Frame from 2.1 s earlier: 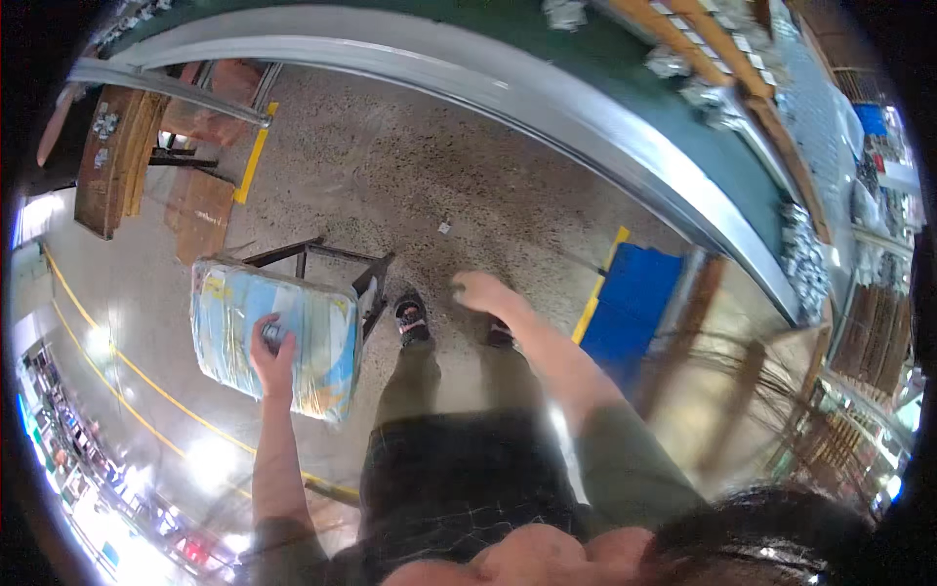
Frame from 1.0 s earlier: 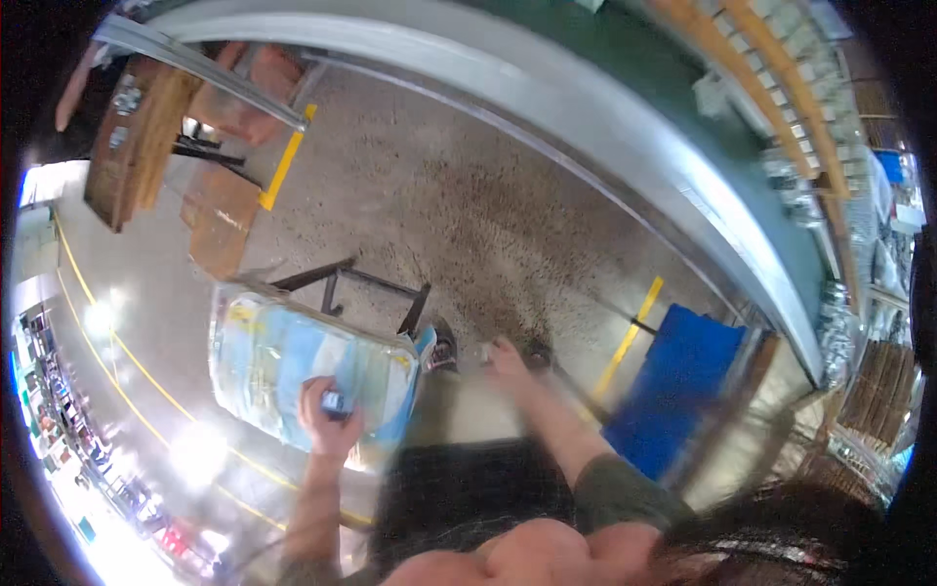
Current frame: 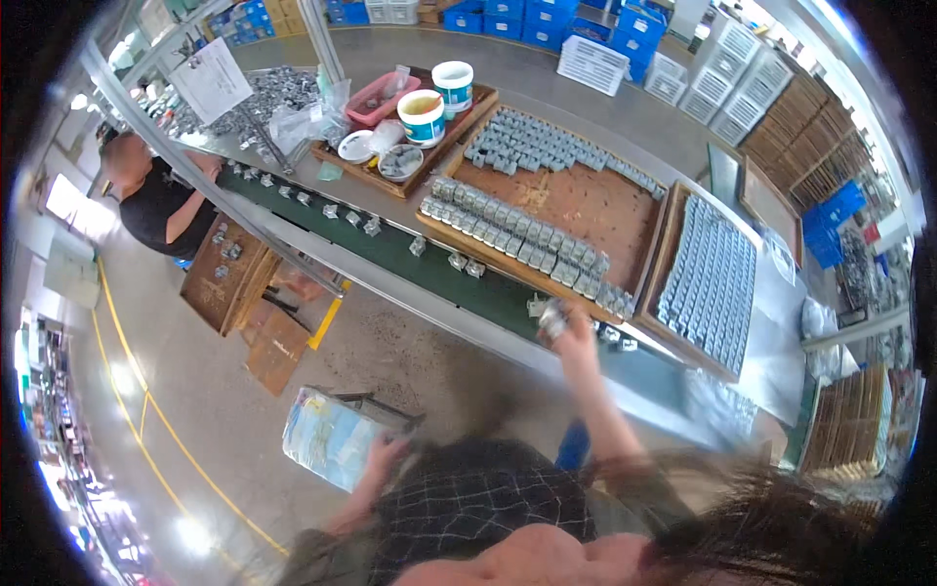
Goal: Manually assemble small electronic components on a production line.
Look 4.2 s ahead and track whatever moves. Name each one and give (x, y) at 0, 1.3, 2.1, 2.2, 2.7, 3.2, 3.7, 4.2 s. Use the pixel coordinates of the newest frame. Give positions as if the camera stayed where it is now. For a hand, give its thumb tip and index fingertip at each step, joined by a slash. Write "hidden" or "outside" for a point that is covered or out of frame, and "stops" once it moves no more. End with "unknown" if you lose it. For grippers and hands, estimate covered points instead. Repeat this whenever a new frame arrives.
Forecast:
assembled metal component: (392, 439) (470, 253) (602, 261) stops
grey metal cover: hidden (595, 196) (657, 366) (656, 367) (644, 377) (612, 354) (584, 332) (514, 282)
silver metal mechanism: hidden hidden (619, 328) (619, 328) (597, 335) (593, 337) (579, 324) (513, 282)
left hand: (406, 442)/(402, 437) (471, 269)/(479, 257) (594, 270)/(600, 258) (598, 273)/(609, 256) (589, 349)/(603, 337) (596, 338)/(600, 326) (588, 343)/(590, 309) (522, 295)/(529, 254)
right hand: (551, 318)/(551, 311) (599, 197)/(599, 193) (663, 370)/(664, 359) (663, 371)/(663, 359) (651, 382)/(649, 372) (622, 363)/(618, 347) (594, 330)/(589, 320) (523, 276)/(514, 285)

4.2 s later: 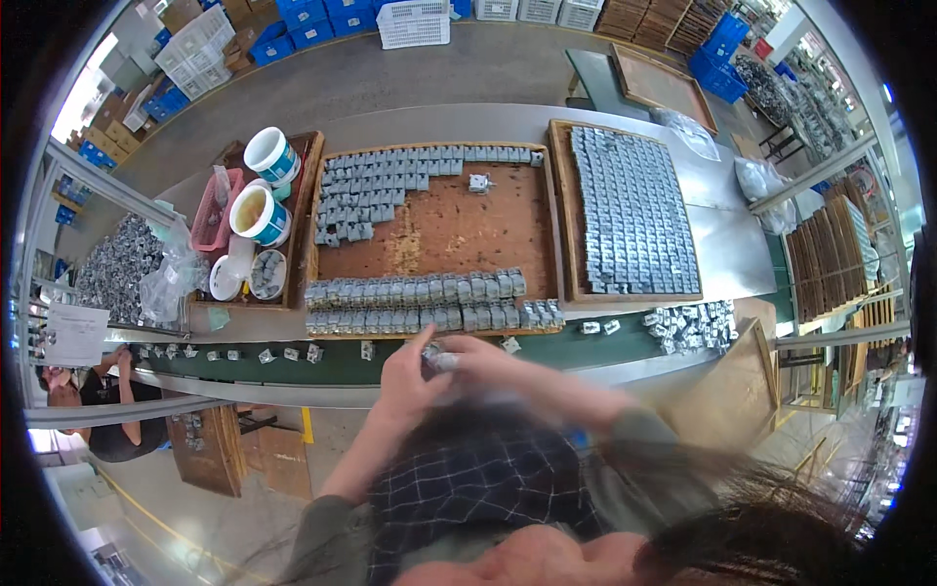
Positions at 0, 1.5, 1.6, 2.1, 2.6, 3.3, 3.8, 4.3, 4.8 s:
grey metal cover: (433, 356) hidden (529, 285) (529, 285) (529, 285) (529, 285) hidden hidden hidden
silver metal mechanism: (432, 360) hidden (529, 288) (529, 288) (529, 288) (529, 288) hidden hidden hidden
grey metal cover: hidden (612, 344) (615, 349) (595, 365) (555, 363) (482, 361) (385, 345) (413, 307) (541, 273)
silver metal mechanism: hidden (537, 344) (537, 344) (517, 349) (527, 361) (478, 363) (386, 348) (413, 310) (539, 275)
grey metal cover: hidden hidden hidden hidden hidden hidden hidden (469, 203) (616, 322)
left hand: (447, 373)/(431, 326) (529, 323)/(542, 300) (528, 381)/(545, 359) (510, 359)/(524, 341) (528, 366)/(529, 341) (501, 382)/(470, 321) (406, 354)/(397, 319) (421, 315)/(418, 298) (539, 277)/(537, 251)
right hand: (437, 357)/(435, 360) (612, 351)/(605, 335) (614, 358)/(606, 342) (595, 374)/(585, 357) (556, 370)/(550, 356) (499, 356)/(483, 355) (413, 217)/(416, 234) (469, 201)/(470, 185) (620, 324)/(619, 315)

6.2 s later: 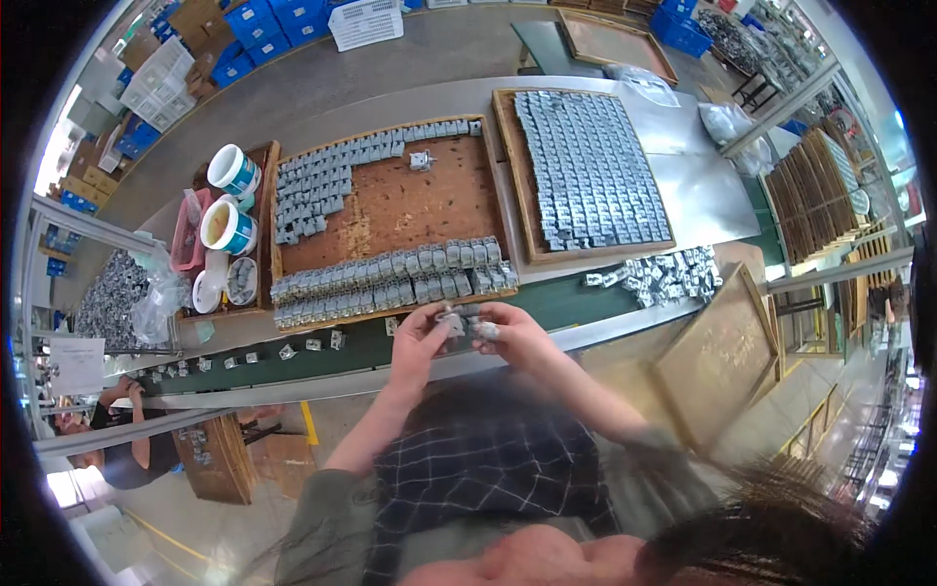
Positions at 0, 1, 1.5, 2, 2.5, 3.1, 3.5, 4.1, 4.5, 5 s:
grey metal cover: (470, 316) (358, 327) (315, 294) (435, 232) (490, 228) (492, 240) (499, 238) stops
silver metal mechanism: (451, 322) (358, 330) (315, 296) (434, 234) (489, 231) (491, 243) (500, 241) stops
grey metal cover: hidden hidden (361, 200) (531, 277) (505, 257) (555, 285) (554, 331) (529, 336) (471, 333) (378, 329)
silver metal mechanism: hidden hidden hidden hidden hidden hidden hidden (482, 342) (451, 336) (375, 332)
left hand: (440, 323)/(442, 308) (384, 344)/(359, 304) (296, 288)/(328, 281) (434, 239)/(442, 225) (492, 236)/(490, 221) (490, 247)/(487, 228) (491, 324)/(504, 306) (485, 350)/(489, 327) (455, 339)/(451, 324) (387, 354)/(367, 307)
right hand: (480, 326)/(470, 312) (367, 315)/(361, 325) (353, 210)/(358, 195) (531, 270)/(535, 263) (499, 263)/(508, 254) (548, 282)/(549, 277) (551, 335)/(548, 327) (538, 344)/(522, 330) (475, 345)/(465, 330) (387, 326)/(381, 322)

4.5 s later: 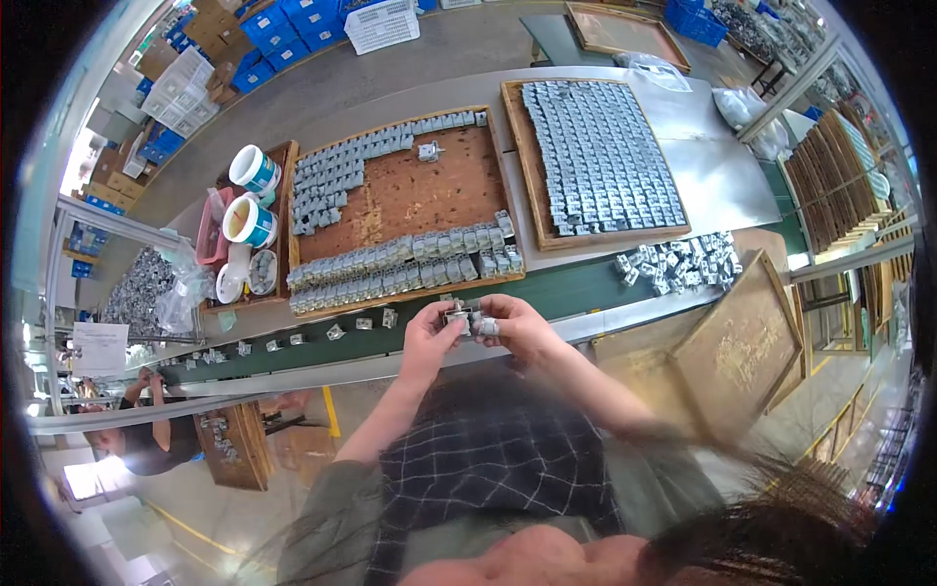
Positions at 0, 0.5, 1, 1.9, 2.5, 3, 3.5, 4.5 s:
grey metal cover: (476, 315) (386, 311) (290, 317) (305, 317) (307, 318) (303, 318) (302, 317) (275, 331)
silver metal mechanism: (457, 318) (383, 315) (290, 319) (305, 318) (307, 319) (303, 319) (302, 318) (275, 332)
red-handled brush: hidden (253, 219) (253, 219) (346, 228) (403, 205) (525, 193) (529, 183) (249, 222)
left hand: (460, 321)/(457, 307) (393, 336)/(376, 290) (298, 323)/(288, 295) (289, 313)/(308, 308) (293, 313)/(304, 311) (287, 313)/(298, 314) (287, 314)/(300, 312) (276, 329)/(284, 323)
right hand: (479, 326)/(470, 312) (394, 309)/(391, 305) (280, 303)/(298, 311) (358, 201)/(356, 203) (408, 182)/(409, 184) (535, 171)/(536, 176) (534, 159)/(542, 164) (308, 203)/(315, 187)

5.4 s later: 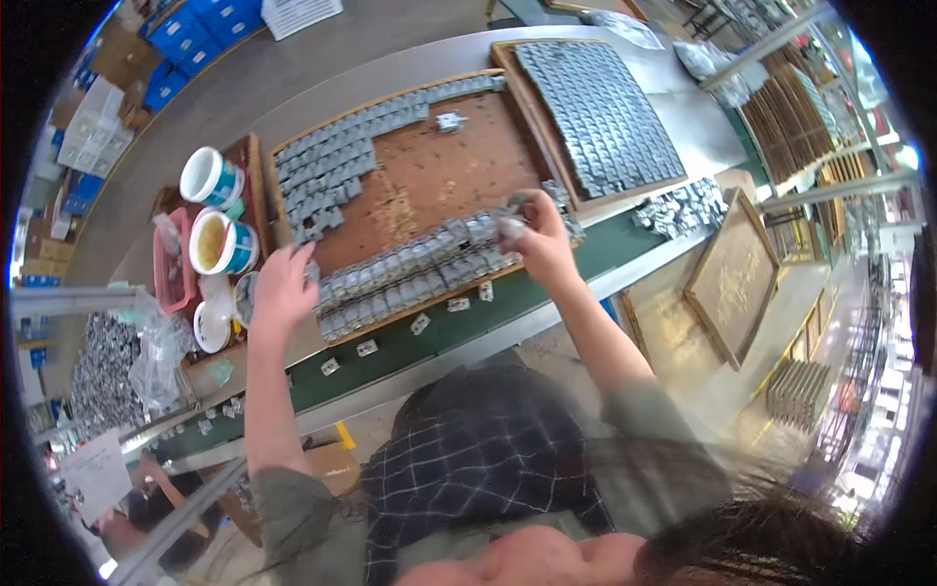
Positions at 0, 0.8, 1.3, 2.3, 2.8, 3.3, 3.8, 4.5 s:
grey metal cover: (514, 215) (603, 289) (566, 284) (361, 304) (309, 257) (319, 253) stops
silver metal mechanism: hidden (538, 278) (541, 298) (358, 313) (309, 260) (320, 256) (321, 264) (321, 264)
grey metal cover: hidden hidden hidden hidden (319, 213) (525, 233) (590, 274) (587, 285)
silver metal mechanism: hidden hidden hidden hidden hidden hidden (529, 272) (561, 295)
left hand: (314, 281)/(319, 253) (535, 287)/(540, 276) (540, 309)/(535, 289) (377, 328)/(346, 293) (318, 269)/(302, 242) (338, 273)/(340, 249) (528, 295)/(526, 277) (535, 298)/(536, 282)
right hand: (506, 224)/(509, 200) (608, 293)/(597, 282) (572, 302)/(559, 286) (363, 300)/(374, 296) (325, 229)/(328, 216) (530, 224)/(519, 222) (581, 282)/(571, 269) (571, 297)/(556, 279)

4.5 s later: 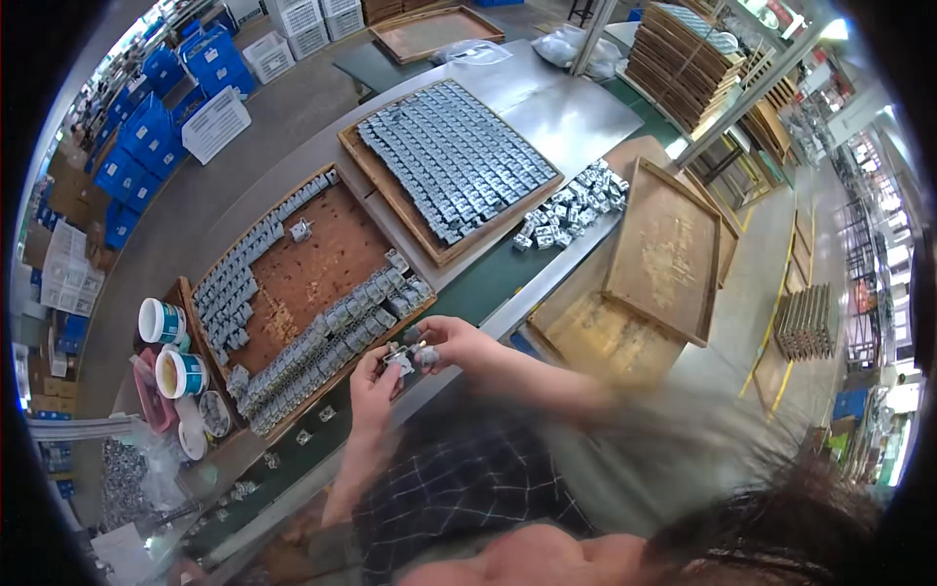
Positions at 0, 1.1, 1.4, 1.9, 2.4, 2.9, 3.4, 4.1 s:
grey metal cover: (416, 344) (304, 415) (233, 395) (246, 366) stops
silver metal mechanism: (398, 360) (304, 419) (234, 397) (247, 368) stops
grey metal cover: hidden hidden (247, 330) (296, 313) (426, 316) (437, 333) (407, 346) (313, 402)
silver metal mechanism: hidden hidden hidden hidden (374, 367) (416, 348) (391, 357) (313, 406)
left hand: (394, 366)/(395, 351) (320, 424)/(283, 393) (247, 395)/(232, 376) (248, 373)/(246, 353) (374, 395)/(380, 375) (417, 356)/(414, 335) (392, 366)/(385, 352) (333, 414)/(295, 382)
right hand: (419, 356)/(409, 343) (300, 413)/(309, 417) (244, 340)/(250, 330) (295, 321)/(292, 305) (429, 324)/(421, 309) (442, 339)/(434, 331) (403, 357)/(396, 341) (309, 396)/(314, 402)

